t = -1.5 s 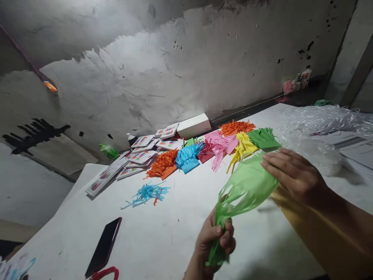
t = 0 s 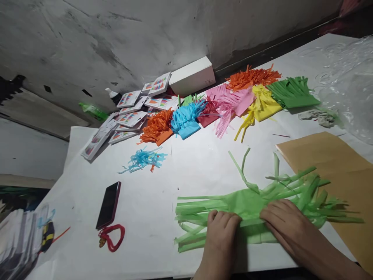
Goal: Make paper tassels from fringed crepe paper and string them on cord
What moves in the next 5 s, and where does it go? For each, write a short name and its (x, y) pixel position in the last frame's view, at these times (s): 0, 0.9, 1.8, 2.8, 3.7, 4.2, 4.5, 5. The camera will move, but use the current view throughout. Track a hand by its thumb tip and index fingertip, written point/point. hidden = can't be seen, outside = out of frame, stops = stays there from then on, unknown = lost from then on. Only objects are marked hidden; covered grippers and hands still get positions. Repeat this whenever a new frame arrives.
light green fringed crepe paper sheet: (252, 212) (247, 203) (240, 202) (247, 211) (249, 215) (250, 213) (249, 212) (338, 177)
left hand: (230, 225)/(242, 223) (236, 208)/(240, 207) (223, 202)/(225, 208) (229, 211)/(231, 215) (237, 214)/(238, 218) (242, 212)/(240, 222) (251, 222)/(253, 226) unknown
right hand: (268, 217)/(260, 220) (254, 208)/(246, 206) (254, 197)/(248, 200) (261, 199)/(258, 203) (267, 214)/(259, 218) (260, 216)/(253, 221) (256, 207)/(250, 217) outside

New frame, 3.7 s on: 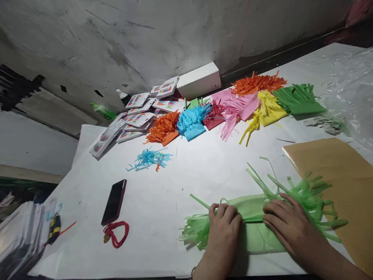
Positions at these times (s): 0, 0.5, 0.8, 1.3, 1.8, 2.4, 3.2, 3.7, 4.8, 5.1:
light green fringed crepe paper sheet: (254, 218) (254, 217) (253, 215) (345, 183) outside outside outside outside (340, 224) (305, 229)
left hand: (240, 217)/(241, 221) (246, 215)/(244, 225) (255, 225)/(257, 229) unknown
right hand: (272, 217)/(263, 221) (265, 219)/(257, 225) (261, 210)/(254, 220) outside outside outside outside outside outside/(341, 228) (337, 246)/(305, 235)

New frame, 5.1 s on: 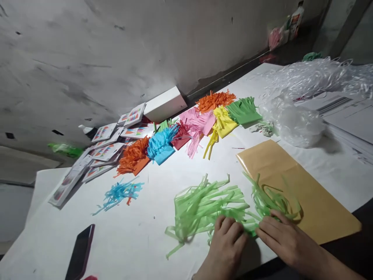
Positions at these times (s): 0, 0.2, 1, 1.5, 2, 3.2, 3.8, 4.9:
light green fringed crepe paper sheet: (252, 229) (253, 234) (253, 236) (254, 233) (257, 250) (302, 176) (285, 160) (315, 164)
clear plastic bag: (293, 122) (293, 122) (293, 122) (293, 122) (293, 122) (293, 122) (288, 123) (291, 132)
left hand: (248, 235)/(249, 237) (246, 238)/(249, 241) (238, 239)/(241, 237) (245, 238)/(252, 244) (262, 247)/(259, 249) (267, 135)/(276, 134) (273, 133)/(271, 134) (286, 138)/(286, 137)
right hand: (270, 237)/(254, 234) (267, 239)/(256, 239) (260, 218)/(262, 228) (263, 229)/(255, 235) (274, 244)/(254, 243) (292, 137)/(286, 149) (293, 151)/(288, 155) (345, 159)/(331, 160)

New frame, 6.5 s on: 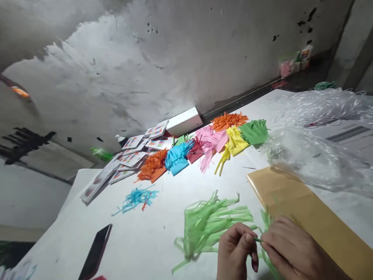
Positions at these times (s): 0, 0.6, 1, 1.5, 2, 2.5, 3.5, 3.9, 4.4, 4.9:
light green fringed crepe paper sheet: (267, 247) (259, 279) outside (181, 274) (131, 239) stops
light green fringed crepe paper sheet: (210, 223) (210, 223) (210, 223) (210, 223) (209, 228) (212, 240) (216, 253) (217, 246) (221, 242) (227, 238)
left hand: (250, 235)/(257, 243) (233, 279)/(233, 276) (228, 279)/outside (106, 267)/(110, 263) (193, 260)/(197, 262) (202, 262)/(195, 243) (187, 248)/(194, 238) outside/(234, 263) (226, 272)/(232, 268) (217, 247)/(223, 252)
right hand: (265, 241)/(266, 260) (238, 269)/outside outside (213, 268)/(205, 263) (212, 251)/(202, 249) (239, 256)/(225, 254) (249, 265)/(238, 269) (235, 265)/(229, 245) (245, 272)/(232, 261) (239, 236)/(243, 245)

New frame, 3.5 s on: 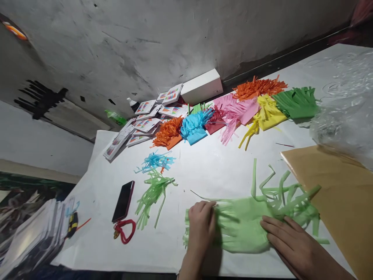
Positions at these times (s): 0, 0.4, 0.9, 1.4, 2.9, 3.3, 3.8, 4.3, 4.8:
light green fringed crepe paper sheet: (245, 223) (247, 217) (255, 215) (258, 212) (260, 207) (255, 209) (258, 219) (255, 218) (253, 221)
left hand: (207, 211)/(215, 203) (258, 248)/(263, 234) (255, 241)/(261, 238) (240, 216)/(246, 221) (238, 202)/(240, 206) (242, 216)/(249, 209) (247, 225)/(254, 231) (236, 218)/(240, 225) (245, 220)/(250, 227)
right hand: (281, 239)/(265, 239) (264, 236)/(256, 217) (281, 246)/(263, 233) (273, 212)/(273, 220) unknown

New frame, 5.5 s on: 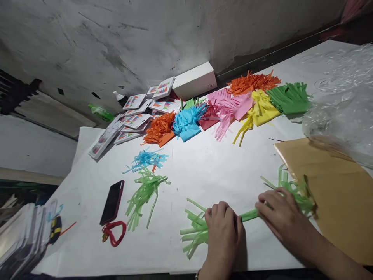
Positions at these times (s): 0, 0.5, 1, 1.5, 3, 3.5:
light green fringed crepe paper sheet: (144, 194) (144, 194) (144, 194) (144, 194) (369, 217) hidden
left hand: (232, 216)/(236, 219) (237, 215)/(243, 219) (238, 215)/(242, 219) (245, 214)/(249, 221) outside (368, 151)/(363, 150)
right hand: (261, 207)/(258, 212) (255, 214)/(251, 223) (270, 209)/(268, 216) (262, 213)/(254, 217) unknown

